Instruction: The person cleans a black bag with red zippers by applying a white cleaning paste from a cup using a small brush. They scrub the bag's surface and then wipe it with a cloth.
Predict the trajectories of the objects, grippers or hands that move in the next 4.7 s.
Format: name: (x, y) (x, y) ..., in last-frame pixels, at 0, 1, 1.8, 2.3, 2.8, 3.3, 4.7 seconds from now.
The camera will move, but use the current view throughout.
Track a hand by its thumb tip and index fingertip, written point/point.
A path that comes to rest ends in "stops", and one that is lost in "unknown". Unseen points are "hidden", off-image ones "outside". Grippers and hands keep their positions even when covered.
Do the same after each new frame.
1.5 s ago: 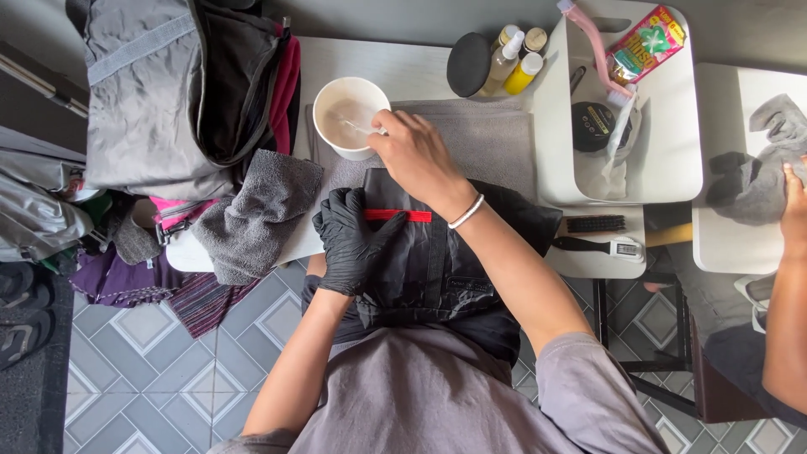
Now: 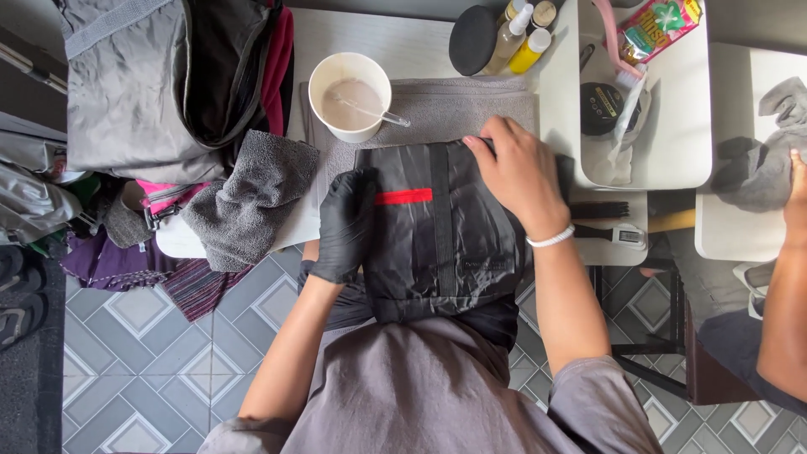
clear toothbrush: (375, 115) (359, 118) (370, 106) (374, 99) (408, 169) (402, 183) (393, 182)
left hand: (370, 178)/(370, 170) (378, 190)/(355, 185) (355, 159)/(360, 178) (353, 172)/(359, 161) (357, 165)/(360, 159) (356, 165)/(358, 160) (378, 204)/(371, 164)
right hand: (466, 142)/(485, 144) (377, 122)/(373, 126) (388, 105)/(381, 108) (398, 101)/(387, 99) (436, 175)/(420, 169) (429, 187)/(409, 180) (420, 187)/(401, 180)

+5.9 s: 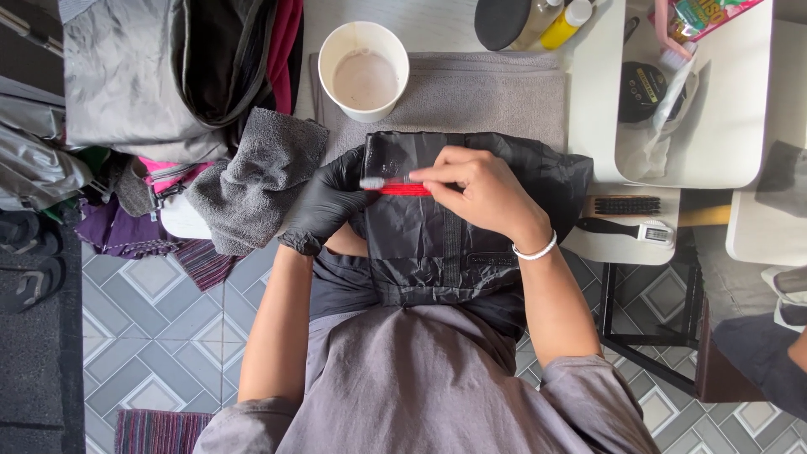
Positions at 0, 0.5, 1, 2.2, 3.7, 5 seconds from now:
clear toothbrush: (402, 182) (428, 152) (431, 172) (457, 182) (441, 170) (412, 171)
right hand: (430, 182)/(411, 177) (456, 162)/(441, 153) (463, 178)/(441, 167) (489, 188)/(466, 177) (458, 192)/(447, 178) (426, 195)/(416, 184)

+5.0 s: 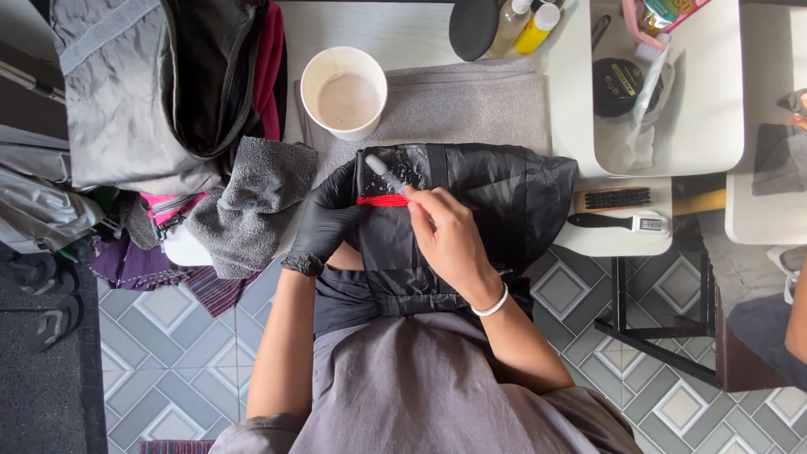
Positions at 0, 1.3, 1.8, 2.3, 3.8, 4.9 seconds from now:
clear toothbrush: (397, 184) (408, 181) (414, 182) (394, 178) (402, 192) (453, 194)
right hand: (413, 206)/(402, 196) (420, 204)/(411, 192) (430, 206)/(420, 194) (411, 201)/(402, 194) (420, 208)/(415, 214) (472, 214)/(463, 207)

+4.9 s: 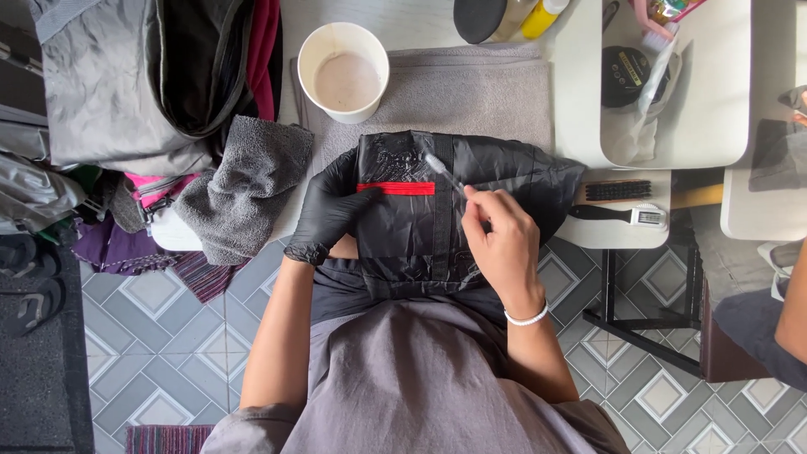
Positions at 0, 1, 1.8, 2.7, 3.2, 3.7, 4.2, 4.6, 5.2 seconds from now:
clear toothbrush: (455, 183) (439, 185) (367, 96) (353, 96) (358, 99) (415, 175) (393, 187) (395, 181) (409, 183)
right hand: (475, 203)/(465, 196) (449, 212)/(446, 201) (392, 106)/(375, 103) (373, 81)/(376, 113) (383, 90)/(368, 107) (436, 190)/(422, 177) (417, 194)/(400, 190) (422, 189)/(400, 181) (435, 190)/(414, 181)

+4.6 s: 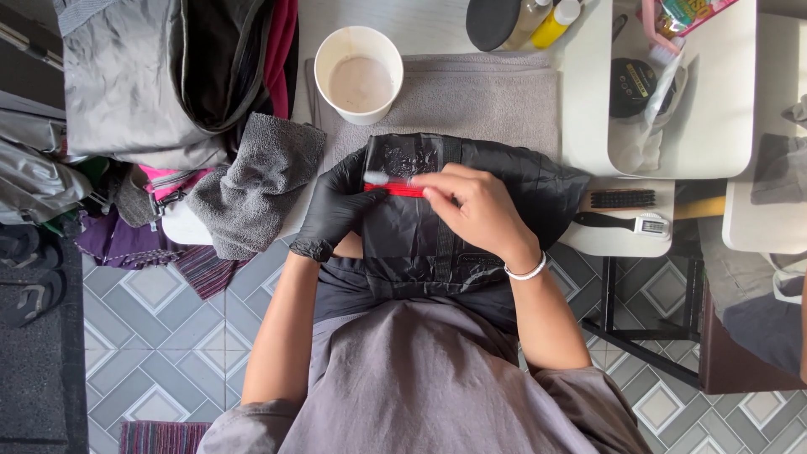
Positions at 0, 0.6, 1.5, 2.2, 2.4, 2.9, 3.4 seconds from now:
clear toothbrush: (405, 182) (419, 184) (451, 203) (453, 208) (449, 205) (465, 207) (440, 197)
right hand: (431, 190)/(410, 182) (444, 192)/(423, 182) (471, 217)/(454, 203) (472, 224)/(457, 209) (467, 221)/(453, 210) (487, 220)/(471, 208) (465, 209)/(448, 201)

